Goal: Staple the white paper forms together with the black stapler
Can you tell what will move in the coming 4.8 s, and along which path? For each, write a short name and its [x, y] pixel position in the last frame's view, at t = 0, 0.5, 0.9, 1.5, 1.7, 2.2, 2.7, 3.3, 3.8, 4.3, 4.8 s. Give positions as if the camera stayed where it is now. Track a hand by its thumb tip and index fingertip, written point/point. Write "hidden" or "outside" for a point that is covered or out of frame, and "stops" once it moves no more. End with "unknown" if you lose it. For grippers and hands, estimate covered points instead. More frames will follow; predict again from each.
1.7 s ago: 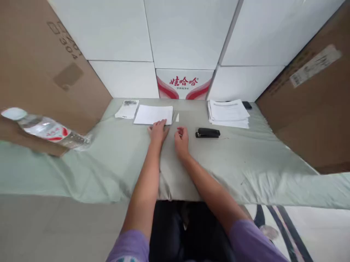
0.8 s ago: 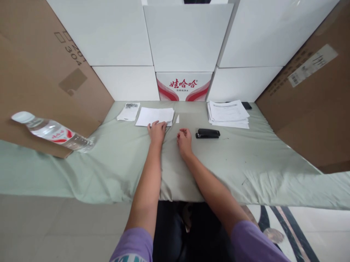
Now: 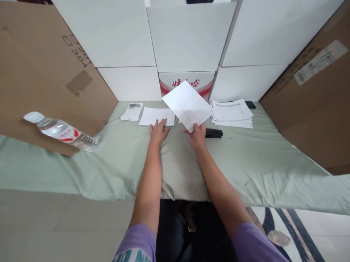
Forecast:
white paper form: [188, 106] [186, 108] [187, 110] [180, 119] [180, 121] [185, 117] [186, 116] [186, 117] [184, 117] [184, 116] [166, 126]
white paper form: [156, 116] [156, 116] [161, 116] [156, 121] [156, 121] [162, 123] [162, 123] [162, 123] [161, 122] [160, 122] [161, 133]
left hand: [168, 128]/[166, 119] [163, 124]/[165, 124] [163, 123]/[165, 121] [154, 127]/[144, 124] [154, 127]/[147, 125] [159, 127]/[149, 125] [159, 127]/[150, 126] [159, 127]/[147, 124] [159, 119]/[152, 113] [155, 117]/[154, 113] [155, 129]/[152, 126]
right hand: [194, 123]/[196, 117] [193, 124]/[194, 119] [193, 123]/[194, 118] [187, 126]/[187, 123] [188, 126]/[188, 124] [192, 125]/[192, 123] [194, 124]/[194, 123] [193, 124]/[194, 123] [192, 126]/[192, 124] [192, 126]/[192, 125] [183, 128]/[182, 127]

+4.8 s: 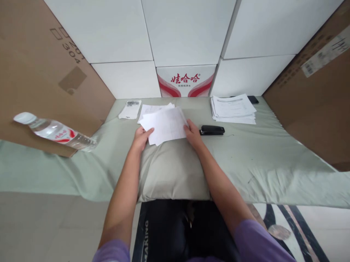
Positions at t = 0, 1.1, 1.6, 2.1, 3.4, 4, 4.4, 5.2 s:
right hand: [184, 125]/[183, 124] [179, 131]/[180, 130] [180, 130]/[180, 131] [183, 130]/[182, 132] [209, 156]/[207, 143] [212, 162]/[208, 159] stops

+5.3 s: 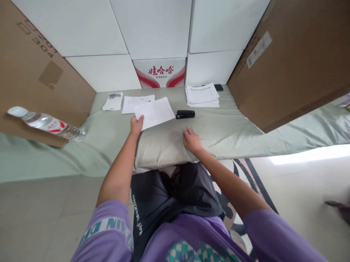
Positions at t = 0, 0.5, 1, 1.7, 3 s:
white paper form: [155, 113] [159, 113] [162, 116] [161, 116] [163, 120]
left hand: [143, 115]/[142, 115] [147, 118]/[147, 117] [150, 121]/[150, 120] [149, 123]/[151, 121] [150, 125]/[152, 125]
right hand: [185, 136]/[184, 136] [185, 136]/[184, 135] [186, 136]/[184, 134] [186, 136]/[184, 133] [178, 107]/[179, 109]

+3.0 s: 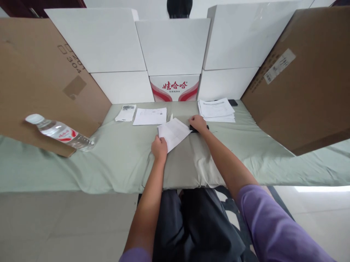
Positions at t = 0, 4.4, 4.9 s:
white paper form: [174, 133] [166, 135] [166, 135]
left hand: [160, 139]/[162, 138] [193, 117]/[197, 121] [202, 118]/[202, 122]

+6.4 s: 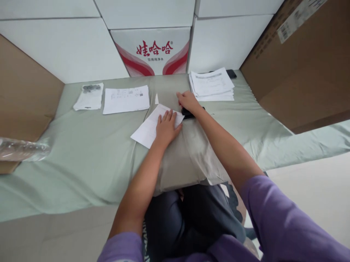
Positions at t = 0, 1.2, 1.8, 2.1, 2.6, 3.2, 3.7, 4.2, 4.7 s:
white paper form: [153, 127] [148, 128] [153, 125] [154, 126] [154, 125] [150, 123] [156, 120] [166, 102] [170, 102]
left hand: [180, 124]/[176, 113] [170, 120]/[171, 122] [174, 123]/[174, 126] [176, 124]/[175, 127] [175, 125]/[174, 128] [174, 124]/[172, 128] [175, 121]/[173, 124] [168, 124]/[167, 106] [166, 121]/[172, 105]
right hand: [176, 92]/[178, 105] [191, 101]/[190, 111] [180, 111]/[184, 120] [183, 115]/[189, 121] [186, 119]/[192, 122] [183, 119]/[188, 123] [176, 116]/[180, 127] [185, 107]/[184, 115] [179, 112]/[180, 113]

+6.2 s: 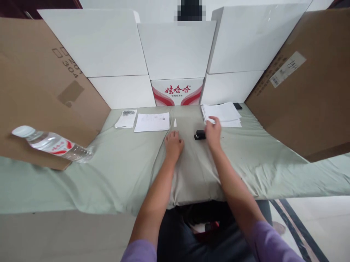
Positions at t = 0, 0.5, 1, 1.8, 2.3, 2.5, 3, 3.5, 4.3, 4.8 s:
white form with QR code: [152, 122] [152, 122] [153, 122] [165, 124] [169, 122] [189, 117] [189, 119] [187, 116] [161, 131] [162, 128]
white printed form: hidden hidden hidden [146, 120] [146, 120] [146, 120] [152, 122] [155, 124] [150, 133] [151, 132]
left hand: [179, 140]/[179, 131] [163, 131]/[163, 124] [158, 127]/[160, 127] [159, 126]/[155, 122] [147, 122]/[150, 124] [160, 130]/[159, 123] [159, 129]/[160, 129] [161, 132]/[161, 133] [146, 134]/[141, 133] [151, 134]/[149, 129]
right hand: [207, 121]/[208, 117] [177, 132]/[176, 132] [177, 131]/[176, 132] [177, 131]/[174, 127] [181, 124]/[180, 125] [187, 122]/[187, 120] [186, 122]/[187, 119] [185, 119]/[184, 116] [174, 135]/[172, 134] [179, 134]/[175, 128]

